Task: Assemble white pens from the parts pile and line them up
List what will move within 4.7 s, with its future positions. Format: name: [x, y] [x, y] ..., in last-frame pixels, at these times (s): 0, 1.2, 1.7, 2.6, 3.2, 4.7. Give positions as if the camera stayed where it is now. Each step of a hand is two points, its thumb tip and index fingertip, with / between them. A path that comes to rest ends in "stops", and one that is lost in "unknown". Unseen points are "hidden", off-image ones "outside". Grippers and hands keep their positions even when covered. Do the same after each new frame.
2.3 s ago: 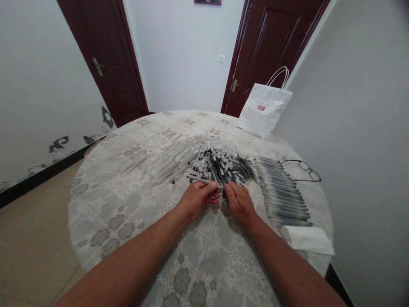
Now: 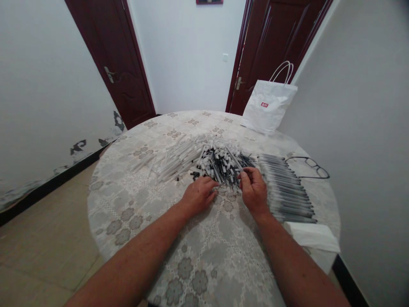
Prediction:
white pen: [235, 160] [222, 173] [223, 171] [221, 173] [222, 174] [216, 177]
left hand: [214, 192]/[219, 186] [205, 170]/[206, 177] [207, 172]/[208, 170] [202, 168]/[200, 169] stops
right hand: [243, 174]/[243, 170] [243, 175]/[242, 173] [242, 175]/[242, 173] [240, 177]/[239, 175] [239, 178]/[239, 175] [230, 182]/[230, 182]

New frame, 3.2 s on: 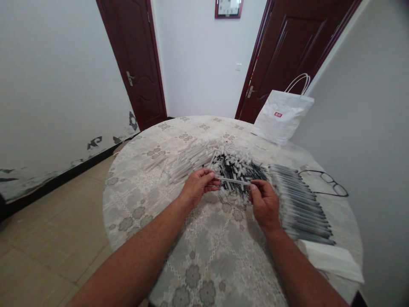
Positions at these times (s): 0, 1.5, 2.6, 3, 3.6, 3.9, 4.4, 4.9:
white pen: [234, 181] [228, 184] [226, 184] [262, 189] [288, 169] [289, 168] hidden hidden
left hand: [216, 175]/[214, 174] [214, 173]/[213, 174] [219, 175]/[217, 175] [212, 175]/[210, 177] [196, 181]/[195, 179] [197, 183]/[196, 180] [202, 183]/[207, 178] [210, 181]/[211, 174]
right hand: [252, 186]/[251, 183] [242, 190]/[242, 190] [236, 190]/[234, 189] [262, 189]/[260, 187] [294, 174]/[293, 174] [296, 174]/[292, 173] [245, 182]/[242, 181] [233, 189]/[234, 187]

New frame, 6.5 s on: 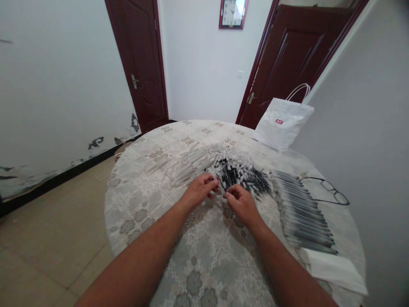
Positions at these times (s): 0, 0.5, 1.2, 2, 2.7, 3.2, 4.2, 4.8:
white pen barrel: [220, 188] [218, 197] [219, 198] [206, 173] [215, 179] [215, 179] [199, 173] [197, 173]
black ink refill: hidden [224, 197] [231, 198] [233, 179] [228, 184] hidden hidden hidden
left hand: [219, 182]/[221, 183] [222, 185]/[220, 189] [225, 189]/[222, 191] [209, 171]/[207, 173] [217, 176]/[214, 177] [214, 176]/[214, 178] [197, 166]/[198, 171] [195, 166]/[196, 171]
right hand: [226, 194]/[227, 196] [223, 202]/[224, 203] [242, 184]/[242, 186] [254, 181]/[254, 181] [235, 190]/[232, 188] [232, 191]/[230, 193] [220, 197]/[217, 193] [215, 200]/[212, 197]

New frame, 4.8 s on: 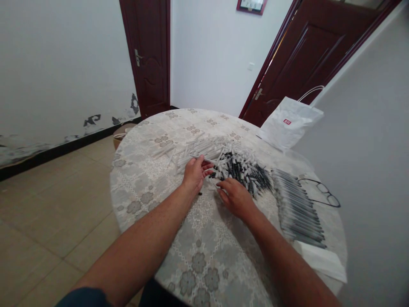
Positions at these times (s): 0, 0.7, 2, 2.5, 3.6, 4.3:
white pen barrel: [204, 162] [215, 165] [224, 171] [224, 172] [225, 174] [227, 175]
left hand: [204, 155]/[204, 160] [215, 159]/[213, 163] [231, 174]/[227, 173] [232, 175]/[228, 173] stops
right hand: [220, 190]/[217, 187] [235, 183]/[235, 179] [240, 183]/[238, 181] [241, 185]/[239, 182] [244, 185]/[240, 188] [243, 187]/[240, 189]

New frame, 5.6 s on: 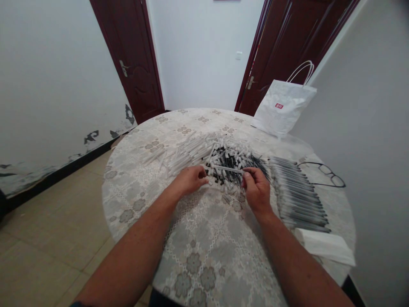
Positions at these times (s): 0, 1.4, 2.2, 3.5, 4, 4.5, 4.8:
white pen barrel: [229, 169] [225, 168] [220, 169] [299, 170] hidden hidden hidden
left hand: [208, 180]/[207, 178] [206, 160]/[204, 160] [206, 160]/[203, 161] unknown
right hand: [246, 173]/[243, 171] [244, 175]/[243, 172] [234, 178]/[232, 175] [299, 167]/[301, 173] unknown

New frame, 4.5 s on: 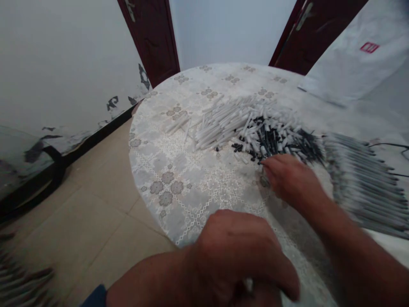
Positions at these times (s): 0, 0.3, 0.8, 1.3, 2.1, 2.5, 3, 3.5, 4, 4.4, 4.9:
white pen barrel: hidden hidden [233, 140] [252, 167] [251, 151] [248, 151] [247, 148] [255, 149] [269, 160] [278, 172] [251, 144]
black ink refill: hidden hidden hidden hidden hidden hidden [300, 154] [304, 149] [277, 162] [284, 159] [296, 150]
left hand: [263, 254]/[275, 273] [237, 202]/[246, 201] [225, 180]/[229, 177] [258, 168]/[254, 167] [256, 146]/[252, 154] [250, 143]/[248, 153] [249, 140]/[244, 144] [258, 144]/[253, 146] [273, 151]/[270, 155] [283, 164]/[280, 168] [252, 139]/[248, 141]
right hand: [269, 166]/[264, 163] [231, 149]/[222, 143] [235, 153]/[232, 153] [262, 179]/[258, 172] [273, 164]/[275, 154] [285, 162]/[286, 158] [301, 159]/[295, 153] [309, 159]/[300, 145] [282, 171]/[271, 162] [292, 161]/[283, 157] [334, 152]/[326, 155]

